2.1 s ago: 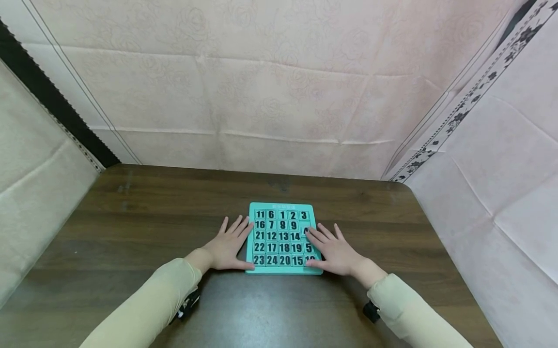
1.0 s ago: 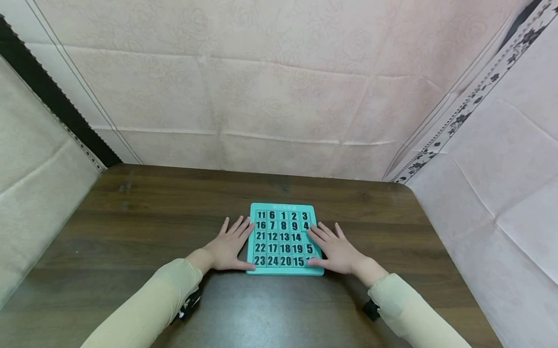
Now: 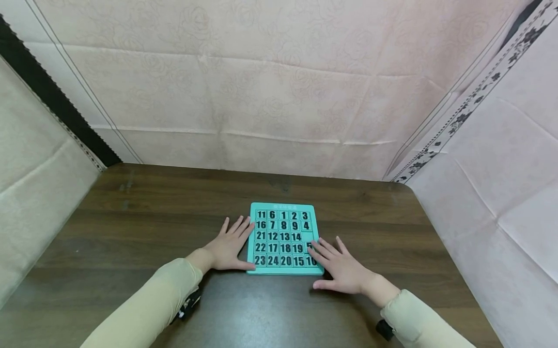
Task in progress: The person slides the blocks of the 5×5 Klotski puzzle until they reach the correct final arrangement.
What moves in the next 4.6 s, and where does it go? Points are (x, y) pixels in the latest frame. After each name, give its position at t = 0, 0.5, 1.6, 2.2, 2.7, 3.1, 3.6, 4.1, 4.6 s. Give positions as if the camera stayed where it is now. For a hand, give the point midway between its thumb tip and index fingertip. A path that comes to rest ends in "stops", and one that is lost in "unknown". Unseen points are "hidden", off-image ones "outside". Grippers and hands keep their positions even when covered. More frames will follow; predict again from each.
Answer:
teal number 10 tile: (311, 261) (311, 261) (312, 261) (311, 259) (310, 251) stops
teal number 15 tile: (299, 261) (299, 261) (299, 261) (299, 261) (299, 261) (299, 261) (298, 261) (304, 262) (311, 262)
right hand: (307, 265) (306, 259) (310, 272) (311, 276) (309, 269) (307, 265) (299, 280) (305, 280) (310, 279)

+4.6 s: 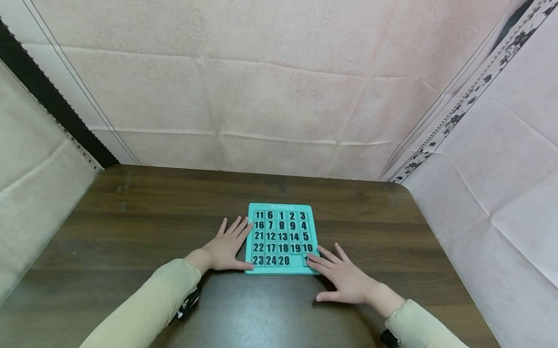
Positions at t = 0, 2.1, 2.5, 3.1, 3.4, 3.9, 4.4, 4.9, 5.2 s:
teal number 24 tile: (271, 260) (271, 260) (272, 260) (277, 260) (283, 260) (284, 260) hidden hidden hidden
right hand: (308, 278) (292, 278) (274, 280) (278, 279) (282, 279) (282, 279) (264, 279) unknown

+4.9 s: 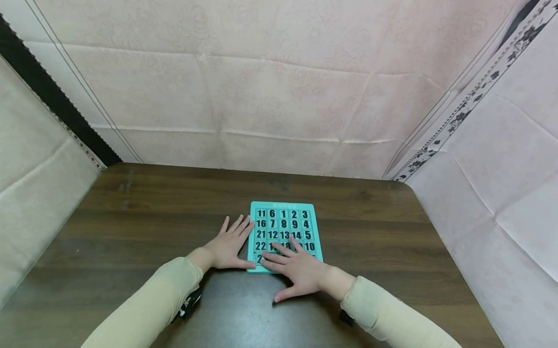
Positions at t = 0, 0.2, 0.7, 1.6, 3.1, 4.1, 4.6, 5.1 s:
teal number 22 tile: (261, 246) (261, 246) (261, 246) (261, 246) (260, 258) stops

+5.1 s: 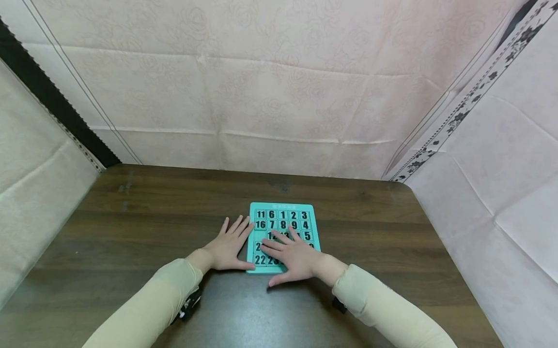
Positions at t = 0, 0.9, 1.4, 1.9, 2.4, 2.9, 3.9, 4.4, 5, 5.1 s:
teal number 16 tile: (261, 224) (260, 226) (260, 232) stops

